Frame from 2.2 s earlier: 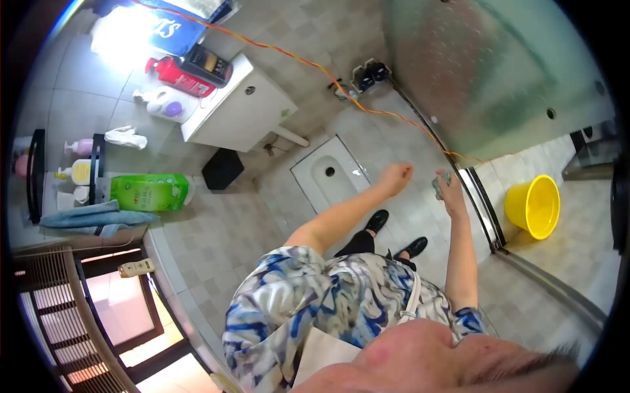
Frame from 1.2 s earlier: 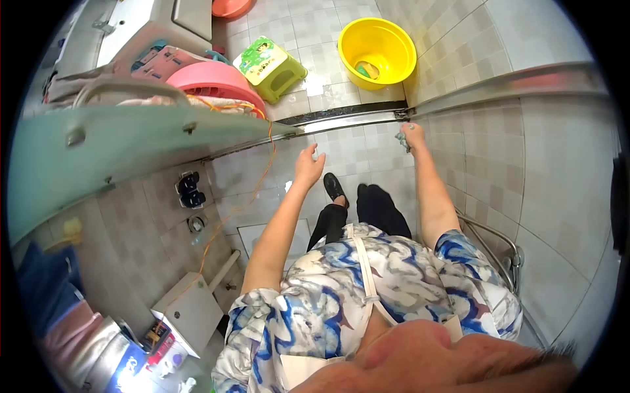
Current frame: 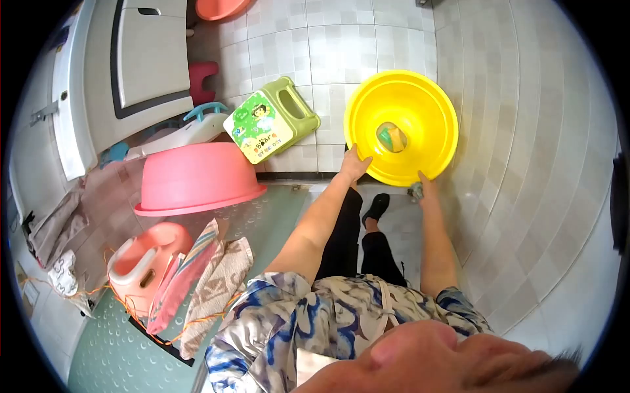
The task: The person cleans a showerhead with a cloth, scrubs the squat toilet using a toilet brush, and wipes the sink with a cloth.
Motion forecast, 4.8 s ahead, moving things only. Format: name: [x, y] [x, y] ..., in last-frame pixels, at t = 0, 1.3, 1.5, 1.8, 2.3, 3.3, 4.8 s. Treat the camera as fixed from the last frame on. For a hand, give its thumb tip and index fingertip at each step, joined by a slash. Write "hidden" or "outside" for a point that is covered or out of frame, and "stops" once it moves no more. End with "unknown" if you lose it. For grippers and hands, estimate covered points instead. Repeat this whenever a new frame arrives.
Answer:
green patterned cloth: [415, 192] [403, 24] outside [104, 15] [61, 60] [68, 158] [61, 122]
yellow plastic bucket: [401, 128] outside outside hidden hidden hidden hidden
left hand: [370, 159]/[355, 140] [275, 12]/[271, 15] [229, 7]/[226, 11] [105, 40]/[109, 40] [60, 89]/[62, 92] [67, 157]/[64, 173] [71, 154]/[69, 163]
right hand: [421, 174]/[419, 174] [389, 9]/[395, 13] outside [105, 6]/[104, 8] [63, 53]/[59, 60] [68, 153]/[69, 157] [64, 122]/[63, 125]

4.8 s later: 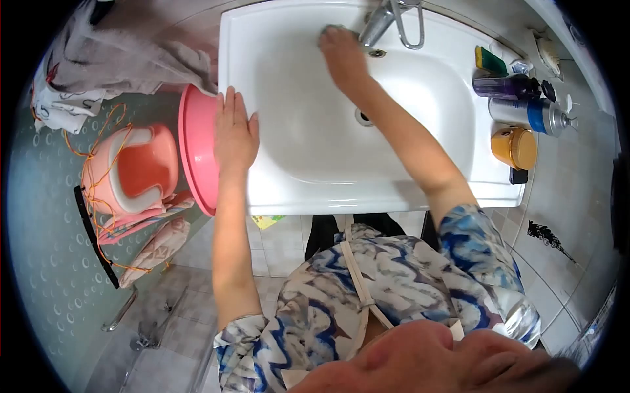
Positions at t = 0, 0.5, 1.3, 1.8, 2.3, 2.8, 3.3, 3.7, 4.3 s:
green patterned cloth: [332, 34] [385, 54] [371, 87] [298, 142] [285, 96] [250, 133] [400, 86] [367, 151] [442, 51]
left hand: [252, 115]/[238, 94] [253, 114]/[239, 94] [309, 174]/[304, 158] [314, 176]/[308, 166] [312, 176]/[309, 167] [294, 188]/[283, 170] [391, 163]/[389, 147] [381, 172]/[375, 162] [408, 164]/[405, 150]
right hand: [327, 47]/[323, 40] [398, 62]/[391, 49] [374, 96]/[362, 88] [305, 141]/[304, 142] [292, 105]/[287, 103] [249, 159]/[241, 159] [406, 95]/[402, 93] [373, 154]/[371, 153] [448, 64]/[447, 54]

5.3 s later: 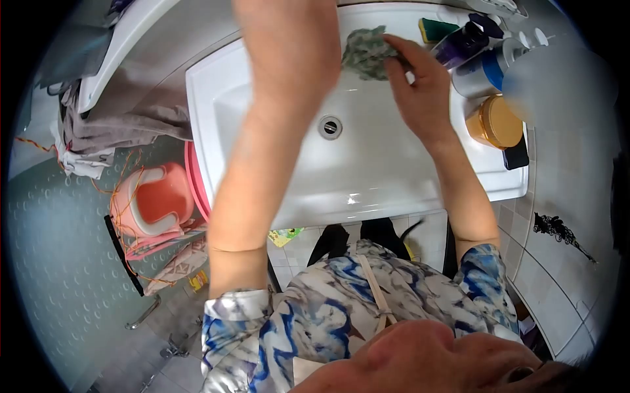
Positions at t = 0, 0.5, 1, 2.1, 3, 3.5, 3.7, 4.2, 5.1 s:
green patterned cloth: [367, 53] hidden hidden [436, 120] [355, 44] [353, 56] [352, 38] [240, 70] [294, 73]
white-edged mirror cabinet door: [41, 103] hidden hidden hidden [65, 293] stops

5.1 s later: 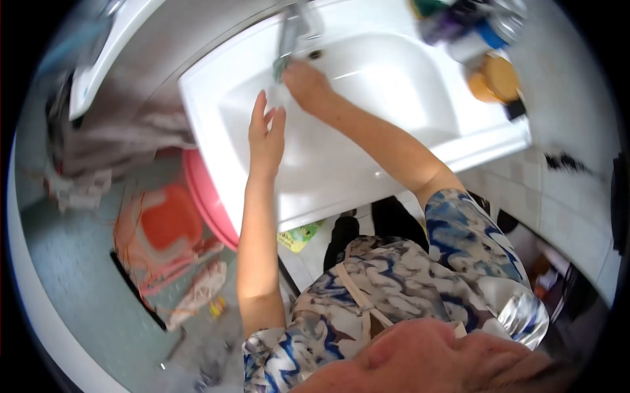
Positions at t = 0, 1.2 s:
green patterned cloth: [282, 69] [478, 114]
left hand: [283, 112]/[264, 94] [473, 106]/[459, 67]
right hand: [295, 81]/[290, 78] [482, 120]/[482, 110]

